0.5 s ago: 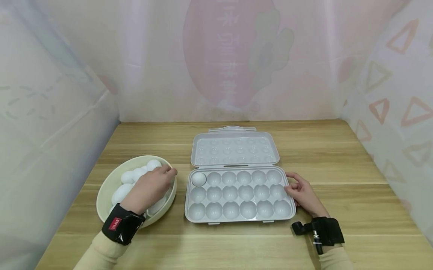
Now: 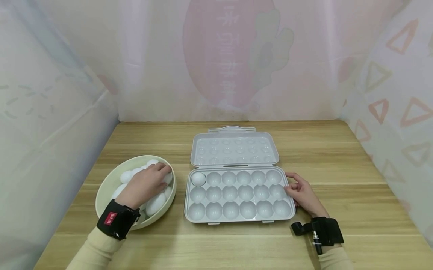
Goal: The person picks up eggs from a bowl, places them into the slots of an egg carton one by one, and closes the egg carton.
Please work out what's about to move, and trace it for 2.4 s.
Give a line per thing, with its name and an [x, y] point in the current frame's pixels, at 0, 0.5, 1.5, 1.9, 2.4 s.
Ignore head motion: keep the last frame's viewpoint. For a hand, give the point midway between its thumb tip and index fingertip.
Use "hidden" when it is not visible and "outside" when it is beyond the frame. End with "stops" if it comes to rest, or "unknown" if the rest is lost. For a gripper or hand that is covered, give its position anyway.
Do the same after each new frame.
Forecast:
white egg: [165, 178] [165, 177] [165, 175] [170, 172] [189, 169]
left hand: [163, 178] [161, 179] [163, 176] [169, 173] [185, 171]

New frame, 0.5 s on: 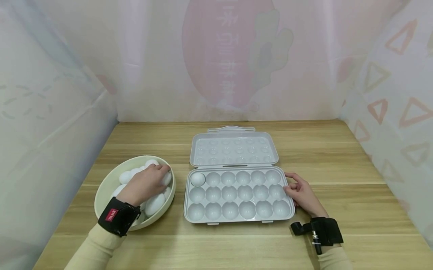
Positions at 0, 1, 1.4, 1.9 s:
white egg: [164, 178] [164, 176] [169, 173] [188, 169]
left hand: [160, 179] [162, 176] [168, 174] [184, 171]

